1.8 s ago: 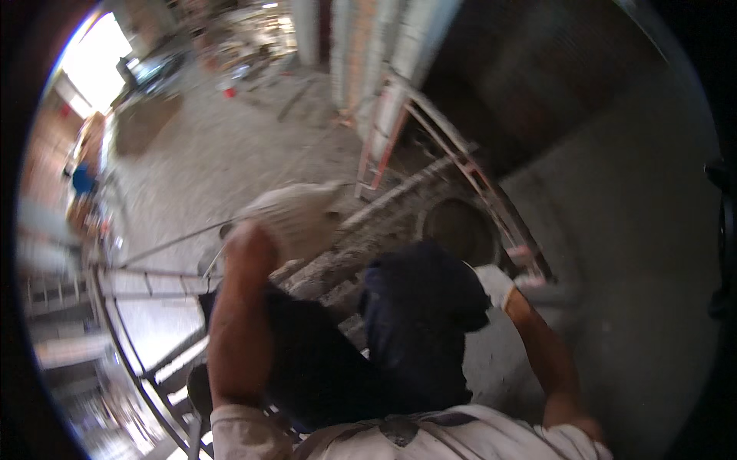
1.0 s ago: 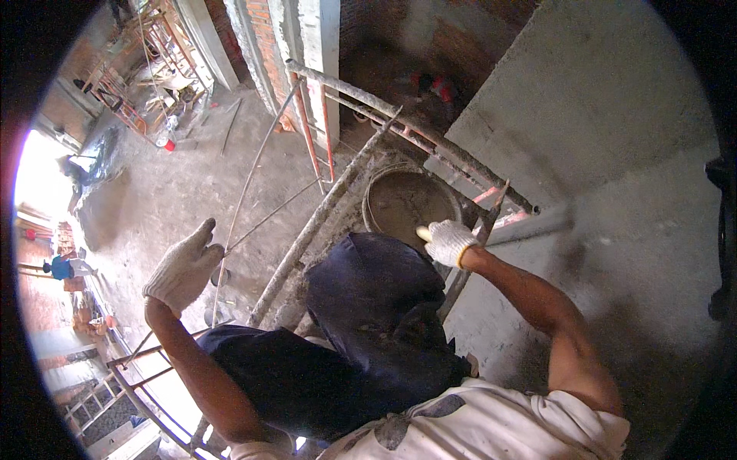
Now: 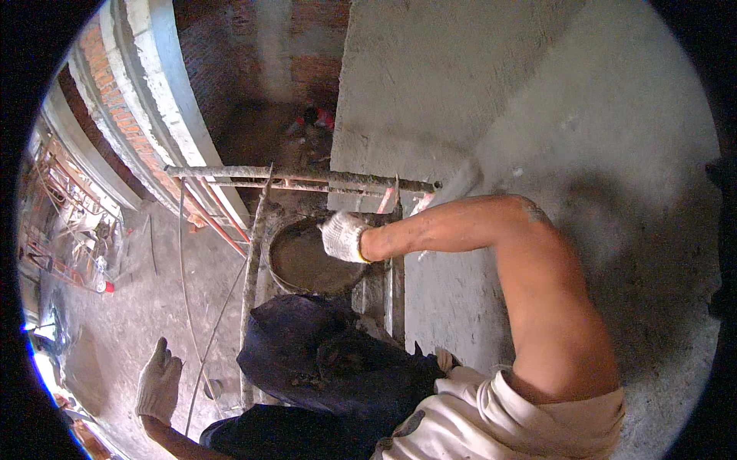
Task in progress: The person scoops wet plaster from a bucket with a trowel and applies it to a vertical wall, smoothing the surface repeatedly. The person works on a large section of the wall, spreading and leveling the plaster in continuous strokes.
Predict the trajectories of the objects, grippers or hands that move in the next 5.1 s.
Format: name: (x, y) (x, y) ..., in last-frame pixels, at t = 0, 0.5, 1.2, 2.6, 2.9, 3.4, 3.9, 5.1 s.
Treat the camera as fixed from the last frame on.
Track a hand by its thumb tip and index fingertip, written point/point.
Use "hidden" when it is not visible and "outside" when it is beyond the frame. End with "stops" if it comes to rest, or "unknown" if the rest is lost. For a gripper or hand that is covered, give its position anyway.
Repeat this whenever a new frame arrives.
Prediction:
wooden-handled trowel: (319, 229) (340, 262) (309, 228) (314, 262) (279, 241) (344, 232) (333, 275) (354, 243)
left hand: (174, 362)/(159, 341) (175, 360)/(158, 338) (182, 365)/(166, 344) (186, 359)/(172, 341) (189, 356)/(172, 335) (186, 364)/(168, 340) (190, 358)/(174, 336) (196, 347)/(186, 333)
right hand: (342, 242)/(343, 237) (344, 277)/(357, 267) (351, 230)/(345, 225) (349, 257)/(345, 255) (315, 233)/(310, 230) (361, 241)/(363, 229) (347, 275)/(355, 282) (366, 253)/(363, 250)

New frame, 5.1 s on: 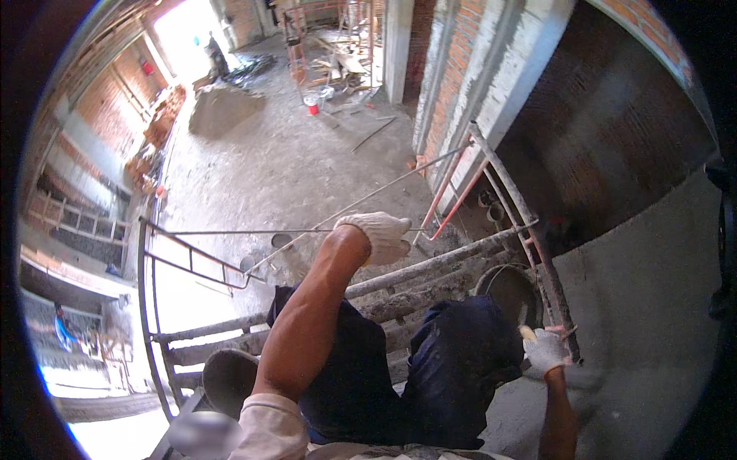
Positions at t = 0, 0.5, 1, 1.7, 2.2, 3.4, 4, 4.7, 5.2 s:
wooden-handled trowel: (524, 330) (523, 323) (527, 305) (533, 276) (526, 299) (541, 293) (511, 316) (531, 340) (501, 356)
left hand: (404, 247)/(401, 228) (408, 252)/(405, 235) (412, 253)/(408, 234) (402, 248)/(406, 218) (397, 250)/(396, 222) (401, 251)/(405, 222) (425, 260)/(428, 234) (498, 315)/(489, 306) (485, 295)/(488, 282)
right hand: (521, 344)/(521, 339) (527, 332)/(527, 328) (524, 334)/(528, 330) (538, 296)/(540, 292) (532, 331)/(537, 327) (542, 315)/(545, 308) (503, 342)/(500, 332) (519, 366)/(527, 363) (505, 387)/(517, 387)

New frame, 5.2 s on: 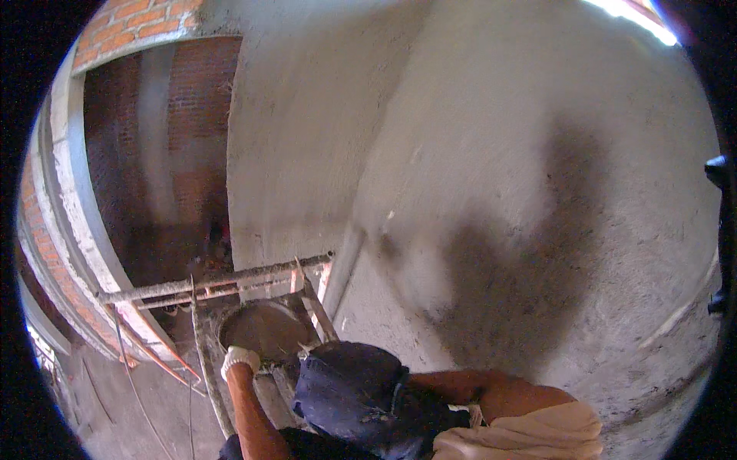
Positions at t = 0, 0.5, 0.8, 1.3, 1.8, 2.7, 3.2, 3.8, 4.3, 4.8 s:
wooden-handled trowel: (305, 348) (311, 292) (302, 300) (308, 314) (307, 314) (313, 351) (350, 299) (317, 323) (302, 338) (419, 253)
round black bucket of plaster: (265, 332) (265, 337) (264, 338) (267, 345) (281, 352) (285, 349) (279, 357) (289, 349) (283, 354) (280, 359)
left hand: (247, 356)/(236, 350) (232, 348)/(225, 339) (222, 354)/(216, 342) (212, 340)/(219, 334) (229, 334)/(235, 340) (232, 331)/(239, 339) (220, 338)/(226, 344) (234, 330)/(239, 340) (228, 334)/(236, 339) (222, 337)/(225, 341)
right hand: (337, 345)/(338, 331) (317, 330)/(319, 326) (304, 319)/(307, 315) (305, 335)/(307, 346) (341, 335)/(345, 319) (328, 353)/(334, 344) (370, 304)/(367, 307) (341, 321)/(339, 316) (329, 342)/(334, 337) (415, 285)/(418, 282)

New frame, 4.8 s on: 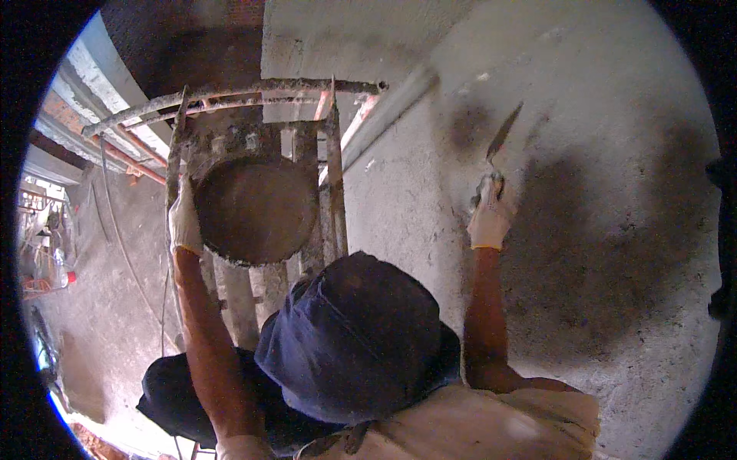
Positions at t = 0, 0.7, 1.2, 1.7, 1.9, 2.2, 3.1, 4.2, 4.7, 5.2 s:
wooden-handled trowel: (499, 145) (278, 203) (463, 122) (290, 199) (287, 213) (331, 183) (292, 209) (303, 193) (346, 162) (408, 147)
round black bucket of plaster: (256, 210) (263, 206) (256, 211) (266, 203) (270, 202) (260, 206) (274, 202) (270, 201) (258, 204) (266, 203)
left hand: (184, 176)/(195, 176) (195, 168)/(207, 174) (184, 177)/(196, 180) (205, 164)/(212, 175) (210, 166)/(214, 168) (189, 170)/(203, 175) (216, 159)/(219, 170) (215, 158)/(218, 168) (189, 166)/(205, 173) (200, 160)/(208, 169)
right hand: (473, 182)/(478, 178) (308, 219)/(326, 213) (453, 140)/(453, 146) (312, 209)/(316, 201) (307, 218)/(320, 213) (366, 191)/(366, 189) (309, 215)/(318, 209) (324, 203)/(331, 196) (379, 166)/(371, 159) (437, 188)/(442, 182)

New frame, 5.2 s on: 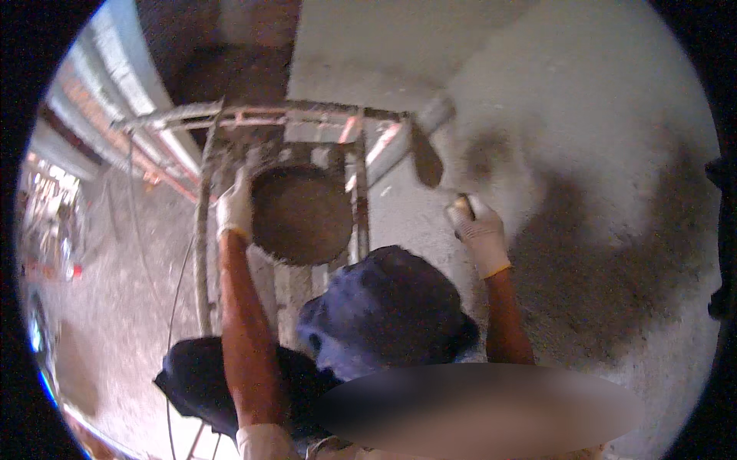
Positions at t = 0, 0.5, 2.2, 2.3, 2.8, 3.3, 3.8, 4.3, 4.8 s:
wooden-handled trowel: (432, 170) (328, 221) (430, 86) (546, 109) (336, 205) (320, 180) (482, 153) (318, 214) (495, 152)
left hand: (242, 166)/(245, 177) (254, 172)/(255, 173) (225, 175)/(241, 191) (229, 172)/(240, 188) (251, 164)/(255, 182) (222, 174)/(231, 177) (224, 171)/(235, 185) (248, 168)/(251, 180) (220, 172)/(231, 184)
right hand: (457, 206)/(461, 202) (347, 237)/(356, 223) (448, 131)/(442, 132) (530, 124)/(525, 125) (362, 213)/(370, 208) (380, 185)/(387, 182) (479, 163)/(479, 167) (333, 224)/(343, 218) (490, 182)/(491, 168)

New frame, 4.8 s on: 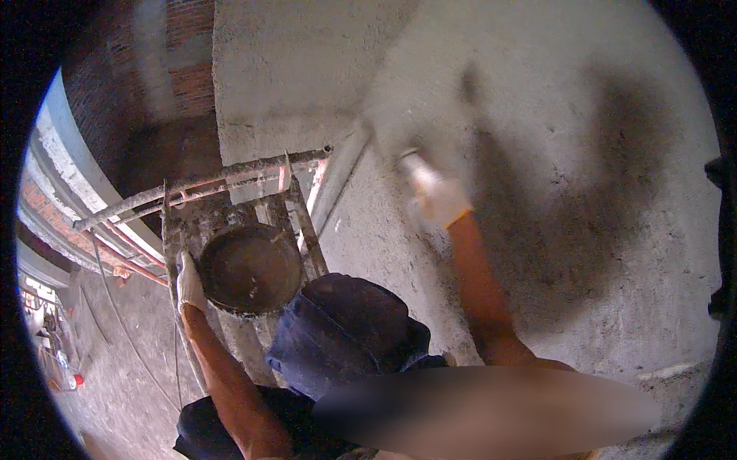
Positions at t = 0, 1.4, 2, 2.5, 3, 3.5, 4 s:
wooden-handled trowel: (411, 156) (499, 149) (288, 260) (405, 225) (301, 236) (296, 257) (495, 219)
round black bucket of plaster: (250, 269) (259, 259) (269, 256) (256, 261) (267, 255) (256, 259) (251, 258)
left hand: (182, 250)/(195, 259) (194, 235)/(207, 253) (216, 231)/(220, 243) (193, 240)/(206, 256) (212, 229)/(217, 245) (200, 235)/(203, 252) (193, 236)/(199, 249)
right hand: (415, 184)/(413, 171) (484, 171)/(483, 175) (303, 261)/(310, 259) (427, 233)/(427, 234) (328, 243)/(330, 239) (348, 262)/(356, 253) (482, 246)/(487, 222)

